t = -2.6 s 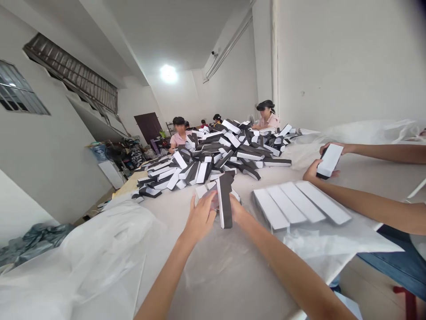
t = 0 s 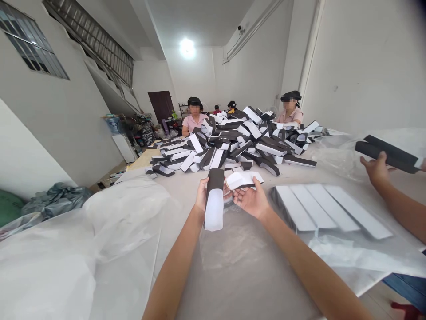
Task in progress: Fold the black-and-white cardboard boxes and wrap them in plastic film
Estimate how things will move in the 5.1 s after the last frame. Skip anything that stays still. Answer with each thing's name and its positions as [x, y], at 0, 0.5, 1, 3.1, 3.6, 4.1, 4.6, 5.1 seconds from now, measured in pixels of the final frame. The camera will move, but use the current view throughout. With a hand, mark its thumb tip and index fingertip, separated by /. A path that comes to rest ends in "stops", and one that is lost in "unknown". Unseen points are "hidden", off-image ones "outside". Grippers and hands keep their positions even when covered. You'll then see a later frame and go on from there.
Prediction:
black-and-white cardboard box: [244, 180] [236, 193] [238, 186] [233, 175] [232, 175] [240, 173] [252, 165] hidden
black-and-white cardboard box: [214, 199] [216, 200] [221, 196] [225, 182] [224, 182] [233, 179] [246, 171] hidden
clear plastic bag with boxes: [233, 217] [233, 217] [233, 217] [233, 217] [233, 217] [233, 217] [241, 214] [237, 212]
right hand: [252, 176]/[242, 184] [236, 186]/[232, 189] [240, 182]/[237, 184] [235, 187]/[236, 185] [235, 188]/[235, 186] [243, 182]/[243, 185] [259, 173]/[257, 178] unknown

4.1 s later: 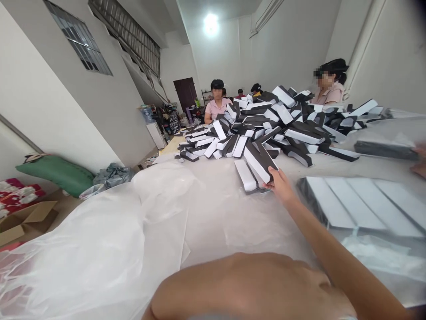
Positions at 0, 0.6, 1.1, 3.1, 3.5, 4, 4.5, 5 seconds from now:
black-and-white cardboard box: [264, 159] [279, 152] hidden [263, 175] [263, 175] [261, 170] [257, 171] [252, 174]
black-and-white cardboard box: [257, 164] [272, 156] hidden hidden hidden hidden hidden hidden
clear plastic bag with boxes: [258, 202] [264, 199] [259, 197] [246, 196] [249, 194] [247, 187] [242, 185] [242, 188]
left hand: [350, 293]/[351, 297] [245, 226]/[245, 230] [239, 208]/[242, 210] [225, 242]/[228, 237] [241, 201]/[242, 196] [257, 215]/[255, 194] [245, 210]/[245, 191] [244, 219]/[244, 200]
right hand: [268, 168]/[268, 171] [286, 160]/[283, 165] unknown

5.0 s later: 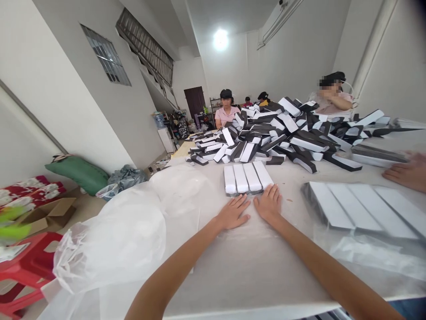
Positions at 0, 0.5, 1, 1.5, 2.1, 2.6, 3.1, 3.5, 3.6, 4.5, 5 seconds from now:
right hand: [257, 197]/[271, 186] [255, 201]/[269, 190] [252, 202]/[265, 192] [251, 198]/[263, 189] [249, 196]/[261, 187] [262, 207]/[269, 197] [240, 230]/[238, 215] [241, 228]/[242, 212] [241, 229]/[243, 211] [258, 215]/[255, 208] [285, 200]/[279, 198]

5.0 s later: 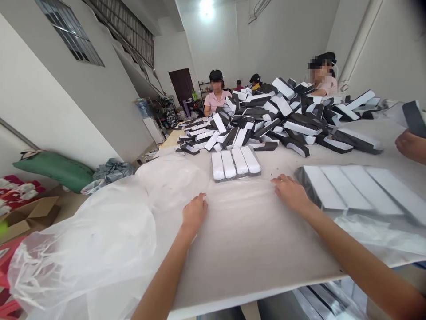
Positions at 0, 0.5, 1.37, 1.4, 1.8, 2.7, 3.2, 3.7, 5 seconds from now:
left hand: [202, 201]/[205, 196] [204, 202]/[205, 196] [209, 199]/[206, 185] [209, 199]/[205, 184] [209, 202]/[215, 198] [210, 198]/[212, 205] [206, 199]/[207, 204] [219, 205]/[221, 200] [216, 204]/[218, 203]
right hand: [279, 186]/[273, 184] [281, 188]/[274, 182] [276, 176]/[275, 176] [276, 177]/[275, 176] [274, 187]/[270, 187] [277, 184]/[279, 191] [278, 187]/[278, 193] [267, 189]/[263, 187] [263, 195]/[261, 194]

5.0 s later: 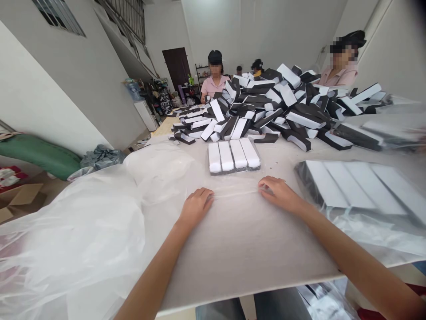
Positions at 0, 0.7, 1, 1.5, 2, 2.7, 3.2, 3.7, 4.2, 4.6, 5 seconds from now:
left hand: [211, 198]/[213, 197] [208, 196]/[212, 194] [204, 195]/[207, 195] [202, 189]/[203, 195] [202, 191]/[202, 196] [205, 194]/[202, 200] [216, 201]/[218, 197] [213, 198]/[218, 197] [214, 198]/[215, 195] [212, 196]/[215, 197] [208, 193]/[210, 196]
right hand: [262, 190]/[259, 190] [261, 191]/[259, 190] [269, 187]/[267, 190] [274, 182]/[274, 186] [275, 182]/[274, 186] [274, 186]/[276, 188] [264, 189]/[261, 187] [264, 192]/[259, 193] [270, 182]/[270, 184] [266, 190]/[262, 188] [273, 182]/[275, 189]

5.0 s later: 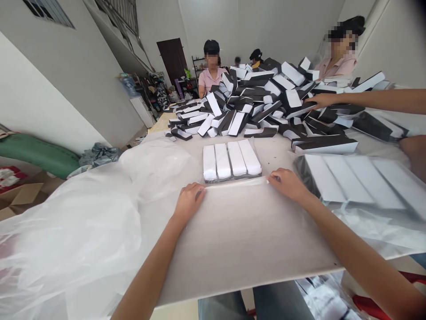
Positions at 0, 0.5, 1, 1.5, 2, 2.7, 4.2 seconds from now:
left hand: [204, 190]/[206, 192] [202, 189]/[198, 198] [200, 191]/[198, 195] [228, 205]/[231, 190] [226, 206]/[228, 190] [199, 195]/[201, 198] [198, 191]/[204, 194]
right hand: [270, 177]/[273, 184] [273, 177]/[276, 182] [276, 172]/[277, 172] [236, 203]/[228, 191] [242, 200]/[239, 186] [261, 183]/[261, 179] unknown

